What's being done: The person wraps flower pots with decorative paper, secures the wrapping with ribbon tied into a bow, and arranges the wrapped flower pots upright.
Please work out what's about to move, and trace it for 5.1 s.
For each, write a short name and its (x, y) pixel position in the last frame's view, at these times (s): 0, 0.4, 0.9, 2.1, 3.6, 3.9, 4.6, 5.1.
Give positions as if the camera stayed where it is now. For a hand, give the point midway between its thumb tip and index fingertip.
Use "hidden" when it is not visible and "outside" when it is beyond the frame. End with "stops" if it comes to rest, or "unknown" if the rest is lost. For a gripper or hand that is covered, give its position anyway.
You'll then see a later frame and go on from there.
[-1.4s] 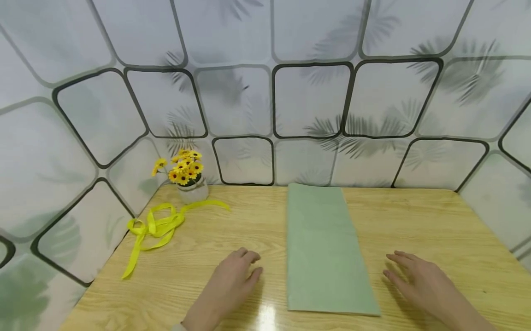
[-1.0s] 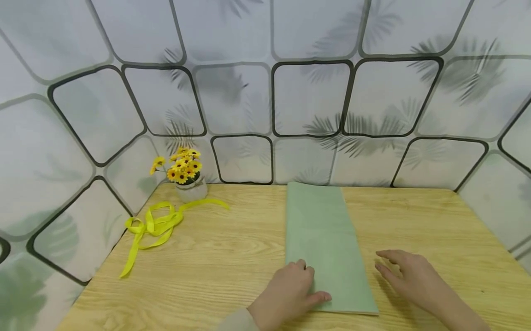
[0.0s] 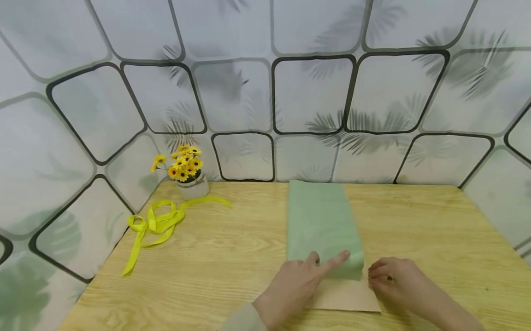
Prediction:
green and peach wrapping paper: (325, 239) (324, 239) (319, 241) (307, 246) (311, 246) stops
left hand: (328, 265) (327, 261) (320, 251) (265, 244) (245, 266) (250, 267) (252, 248) (194, 196)

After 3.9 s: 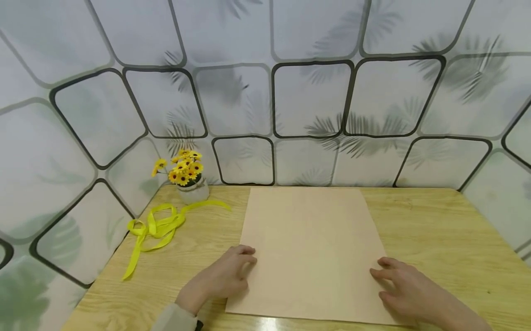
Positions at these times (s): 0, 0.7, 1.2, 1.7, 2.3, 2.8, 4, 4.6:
left hand: (250, 271) (252, 251) (194, 199) (187, 188) (189, 185) stops
right hand: (375, 283) (374, 284) (375, 284) (376, 285) (380, 288) (390, 300) stops

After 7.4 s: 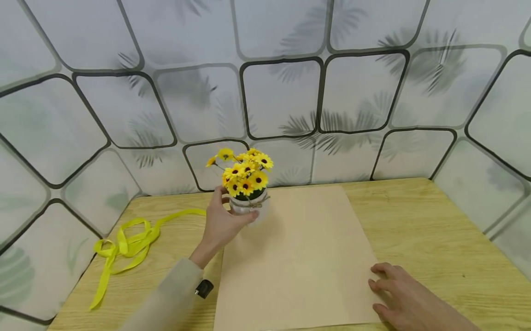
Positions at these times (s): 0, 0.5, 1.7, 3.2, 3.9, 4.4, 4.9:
white pot of yellow flowers: (247, 190) (278, 202) (310, 207) (304, 218) stops
left hand: (247, 199) (275, 210) (304, 214) (294, 227) (288, 235) (288, 234) (289, 230)
right hand: (371, 299) (371, 300) (370, 299) (368, 290) (322, 228) (306, 225) (310, 221)

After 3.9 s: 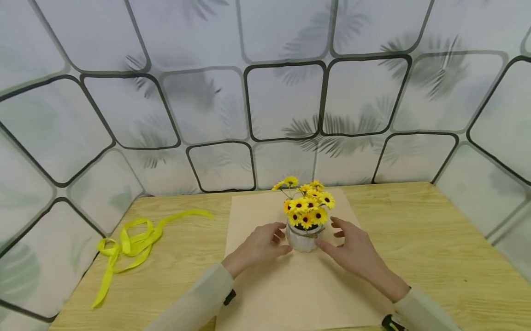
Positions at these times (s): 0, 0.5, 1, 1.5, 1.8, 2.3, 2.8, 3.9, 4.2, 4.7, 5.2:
white pot of yellow flowers: (305, 221) (306, 221) (309, 219) (317, 214) (320, 210) (324, 208) (327, 208) (340, 216) (341, 217) stops
left hand: (290, 236) (289, 236) (291, 231) (298, 228) (304, 226) (311, 223) (311, 221) (321, 217) stops
right hand: (323, 230) (308, 226) (311, 223) (320, 219) (325, 217) (330, 218) (332, 219) (339, 221) (337, 223) (339, 226) (344, 237)

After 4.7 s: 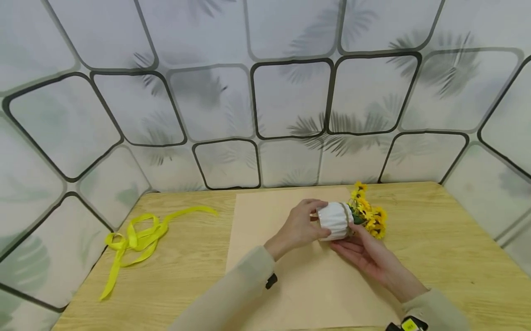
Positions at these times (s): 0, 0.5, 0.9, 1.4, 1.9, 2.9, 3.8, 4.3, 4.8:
green and peach wrapping paper: (304, 257) (304, 257) (304, 257) (304, 257) (304, 257) (304, 257) (300, 252) (300, 251) (295, 249)
white pot of yellow flowers: (348, 218) (349, 219) (348, 218) (342, 218) (341, 219) (339, 219) (336, 216) (336, 216) (329, 214)
left hand: (329, 217) (328, 218) (328, 218) (328, 218) (327, 217) (275, 240) (236, 234) (237, 224) (231, 226)
right hand: (344, 226) (349, 237) (353, 237) (340, 221) (335, 222) (338, 227) (335, 224) (335, 223) (328, 222)

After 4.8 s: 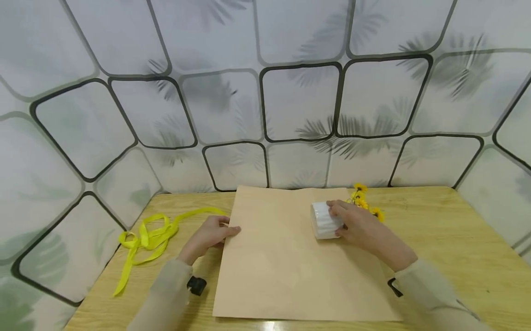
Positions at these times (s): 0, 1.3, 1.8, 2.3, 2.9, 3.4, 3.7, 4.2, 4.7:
green and peach wrapping paper: (302, 251) (297, 248) (300, 250) (300, 250) (306, 245) (311, 242) (316, 237) (323, 241) (322, 238)
white pot of yellow flowers: (337, 217) (326, 214) (325, 213) (328, 213) (349, 206) stops
left hand: (239, 228) (265, 187) (277, 181) (292, 200) (302, 199) (304, 199) (303, 201) (298, 195) (302, 196)
right hand: (336, 225) (320, 222) (320, 223) (320, 222) (321, 199) (315, 196) (328, 202) (337, 203) (313, 173)

